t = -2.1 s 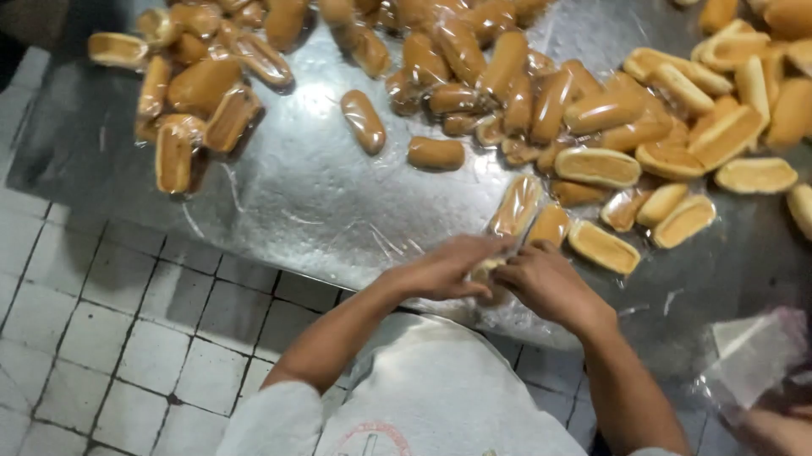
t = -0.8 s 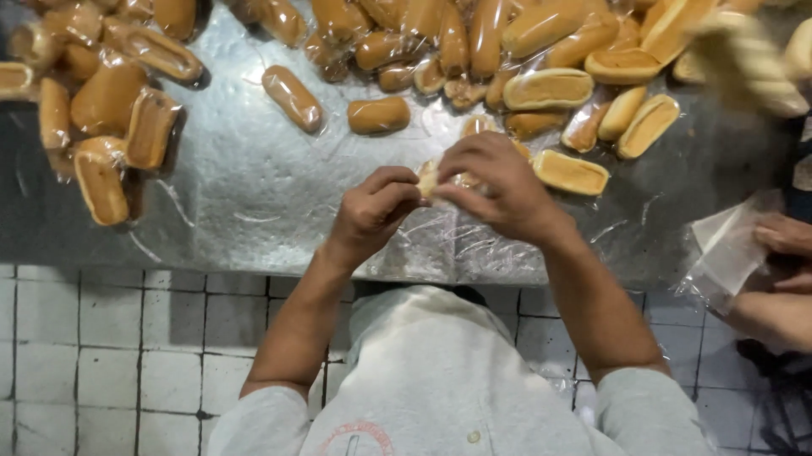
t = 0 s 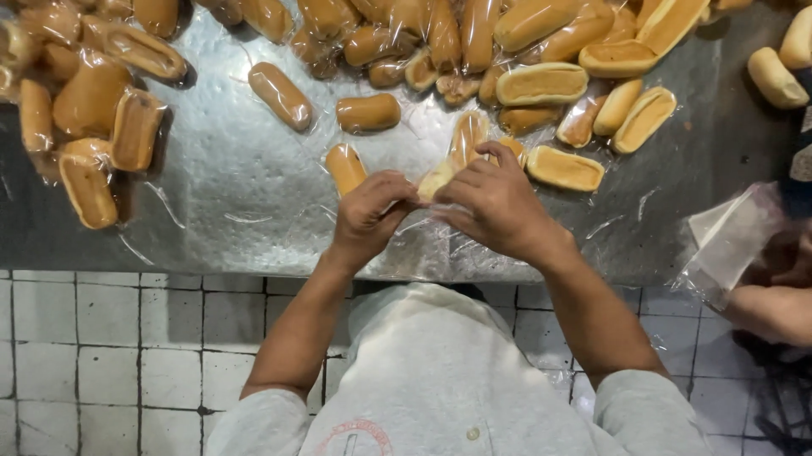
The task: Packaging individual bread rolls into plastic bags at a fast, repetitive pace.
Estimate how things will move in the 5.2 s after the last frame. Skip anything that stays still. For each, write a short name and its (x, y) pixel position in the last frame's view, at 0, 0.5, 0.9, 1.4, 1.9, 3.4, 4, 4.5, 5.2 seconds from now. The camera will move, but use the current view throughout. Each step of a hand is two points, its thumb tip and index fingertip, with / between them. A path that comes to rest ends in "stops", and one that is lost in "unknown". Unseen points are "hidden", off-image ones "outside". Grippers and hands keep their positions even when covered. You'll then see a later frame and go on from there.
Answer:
bread roll in clear wrapper: (435, 182) (435, 186) (439, 178) (469, 213) (464, 214) (458, 197) (447, 192) (449, 215) (416, 170)
left hand: (423, 197)/(418, 197) (435, 200)/(430, 199) (439, 197)/(440, 188) (470, 220)/(459, 195) (461, 211)/(461, 189) (455, 205)/(453, 208) (443, 203)/(441, 200) (433, 202)/(433, 204) (396, 137)/(395, 139)
right hand: (432, 209)/(442, 199) (431, 216)/(445, 216) (437, 204)/(448, 200) (515, 190)/(518, 194) (671, 173)/(668, 190) (455, 210)/(463, 204) (448, 204)/(454, 202) (480, 226)/(492, 225) (452, 139)/(451, 134)

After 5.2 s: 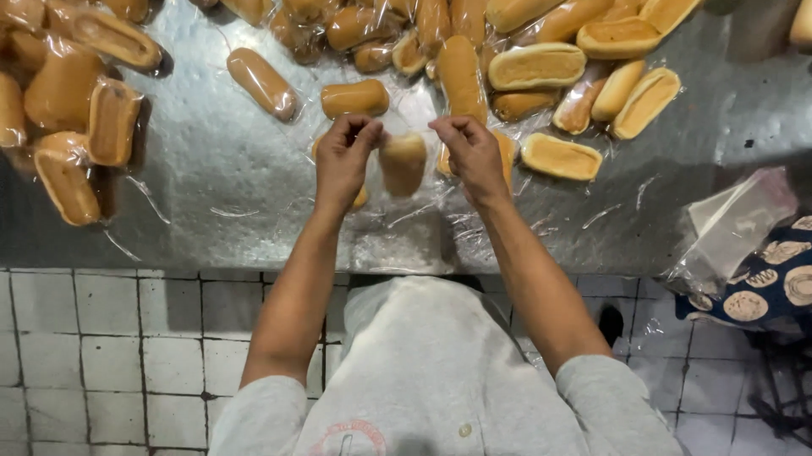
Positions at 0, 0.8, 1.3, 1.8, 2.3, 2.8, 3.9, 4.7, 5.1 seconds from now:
bread roll in clear wrapper: (402, 163) (208, 56) hidden hidden hidden hidden hidden hidden hidden
golden oblong bread roll: (340, 175) (340, 175) (346, 164) (399, 141) (427, 171) (425, 202) (513, 151) (531, 171) (530, 191)
clear plastic bag: hidden hidden hidden (397, 111) (441, 145) (445, 190) (286, 131) (340, 122) (352, 158)
left hand: (380, 128)/(379, 130) (250, 155)/(252, 139) (361, 178)/(348, 162) (387, 145)/(396, 125) (412, 178)/(424, 141) (404, 219)/(430, 177) (270, 109)/(277, 110) (361, 133)/(341, 102) (347, 126)/(344, 128)
right hand: (439, 129)/(438, 124) (516, 239)/(509, 241) (465, 247)/(469, 234) (430, 192)/(426, 168) (504, 146)/(501, 125) (492, 181)/(486, 168) (561, 171)/(557, 141) (596, 187)/(579, 149) (580, 183)/(546, 183)

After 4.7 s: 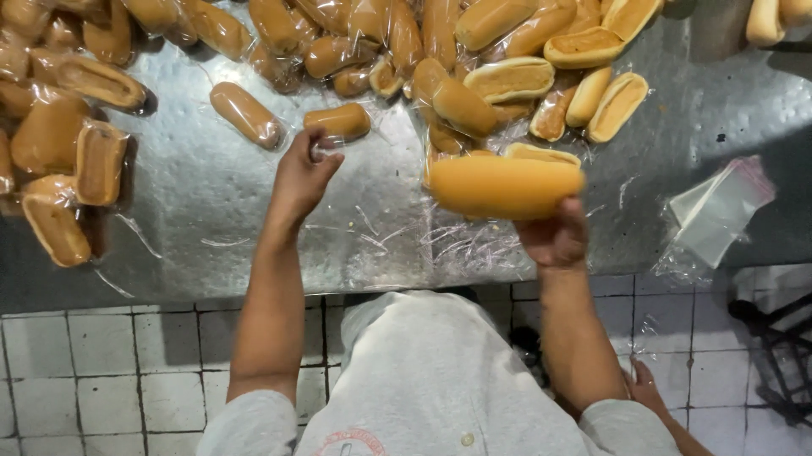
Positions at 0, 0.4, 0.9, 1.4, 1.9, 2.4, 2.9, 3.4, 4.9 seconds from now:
golden oblong bread roll: (505, 186) (508, 202) (496, 219) (421, 249) (433, 256) (423, 219) (414, 224) (420, 245) (415, 208)
clear plastic bag: (324, 149) (339, 181) (387, 230) (380, 213) (402, 215) (388, 190) (371, 185) (382, 202) (399, 180)
left hand: (344, 158)/(323, 130) (332, 151)/(329, 153) (393, 242)/(383, 228) (387, 209)/(381, 199) (399, 214)/(401, 202) (387, 202)/(390, 196) (360, 190)/(363, 185) (391, 208)/(386, 191) (407, 214)/(406, 208)
right hand: (571, 194)/(552, 160) (558, 191)/(526, 193) (509, 228)/(474, 204) (428, 250)/(415, 225) (413, 246)/(411, 224) (427, 225)/(418, 196) (430, 227)/(424, 192) (428, 257)/(410, 225) (417, 230)/(413, 202)

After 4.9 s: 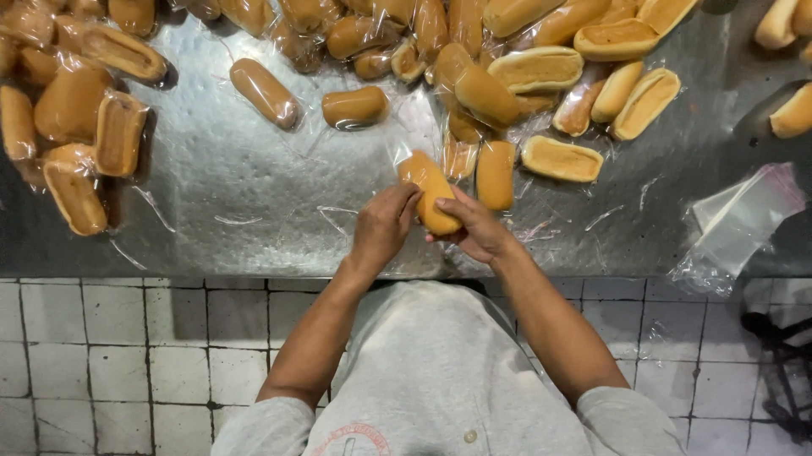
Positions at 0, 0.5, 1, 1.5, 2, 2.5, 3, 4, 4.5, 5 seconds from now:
golden oblong bread roll: (429, 194) (431, 185) (411, 174) (432, 202) (458, 227) (419, 223) (415, 211) (427, 207) (437, 197) (421, 214)
clear plastic bag: (414, 165) (426, 185) (406, 170) (432, 202) (458, 227) (419, 223) (415, 211) (427, 207) (437, 193) (421, 217)
left hand: (420, 199)/(419, 194) (416, 179)/(418, 178) (405, 188)/(390, 159) (425, 203)/(430, 175) (450, 222)/(454, 178) (422, 206)/(423, 197) (428, 210)/(425, 208) (427, 208)/(428, 207) (422, 167)/(415, 162) (417, 250)/(414, 230)
right hand: (429, 216)/(427, 188) (429, 205)/(444, 173) (421, 198)/(419, 192) (707, 229)/(658, 212) (455, 210)/(456, 199) (458, 203)/(455, 194) (418, 213)/(430, 208) (437, 211)/(448, 218) (462, 162)/(465, 156) (438, 241)/(439, 238)

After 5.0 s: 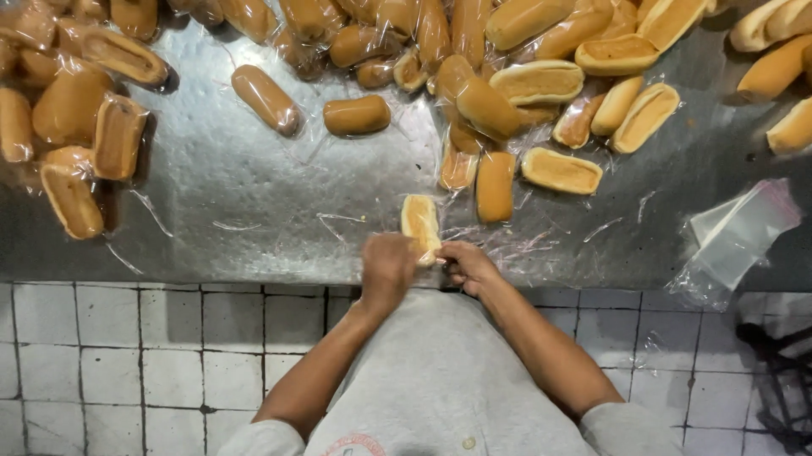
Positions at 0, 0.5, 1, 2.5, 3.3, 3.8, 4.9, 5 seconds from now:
golden oblong bread roll: (420, 228) outside outside hidden hidden hidden hidden hidden
bread roll in clear wrapper: (487, 109) (482, 107) (408, 179) (417, 227) (430, 195) (367, 157) (264, 110) (184, 57)
clear plastic bag: (420, 231) outside outside hidden hidden hidden hidden hidden
left hand: (415, 260)/(412, 239) (227, 162)/(228, 152) (416, 206)/(427, 165) (420, 236)/(418, 225) (404, 179)/(401, 169) (348, 124)/(351, 125) (237, 138)/(231, 137) (219, 143)/(216, 143)
right hand: (437, 251)/(437, 248) (483, 146)/(505, 103) (465, 185)/(490, 106) (415, 247)/(426, 243) (567, 155)/(573, 154) (396, 157)/(399, 132) (402, 124)/(426, 122) (390, 115)/(396, 113)

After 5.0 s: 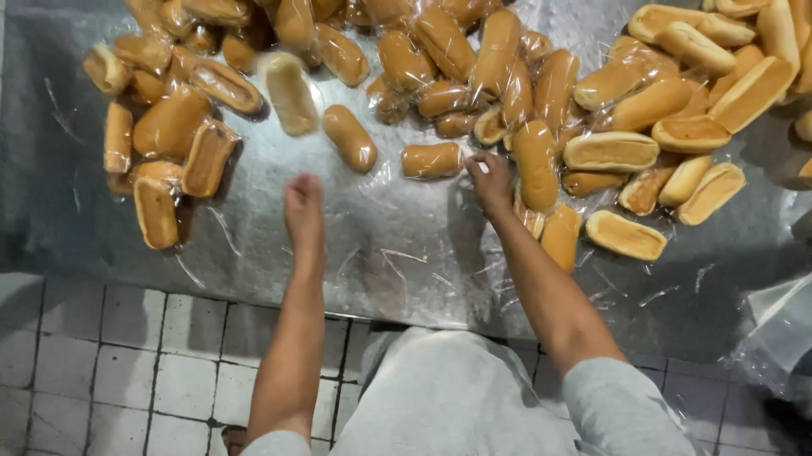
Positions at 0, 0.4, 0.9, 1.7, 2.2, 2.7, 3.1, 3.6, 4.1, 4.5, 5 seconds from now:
short bread roll in clear wrapper: (433, 161) (480, 230) (555, 283) (520, 315) (504, 305) (490, 296) (502, 306) (515, 284) (503, 299) (502, 299) (494, 289)
left hand: (317, 177)/(307, 175) (466, 236)/(479, 199) (529, 288)/(530, 283) (510, 303)/(515, 293) (506, 300)/(505, 304) (478, 286)/(479, 289) (502, 302)/(507, 285) (497, 280)/(498, 280) (490, 280)/(488, 281) (501, 289)/(504, 282) (483, 289)/(480, 286)
right hand: (465, 163)/(469, 161) (483, 221)/(477, 214) (561, 310)/(555, 299) (499, 314)/(510, 307) (498, 312)/(506, 294) (494, 286)/(496, 284) (490, 310)/(503, 303) (509, 287)/(514, 283) (514, 288)/(518, 285) (498, 303)/(504, 302) (501, 287)/(496, 282)

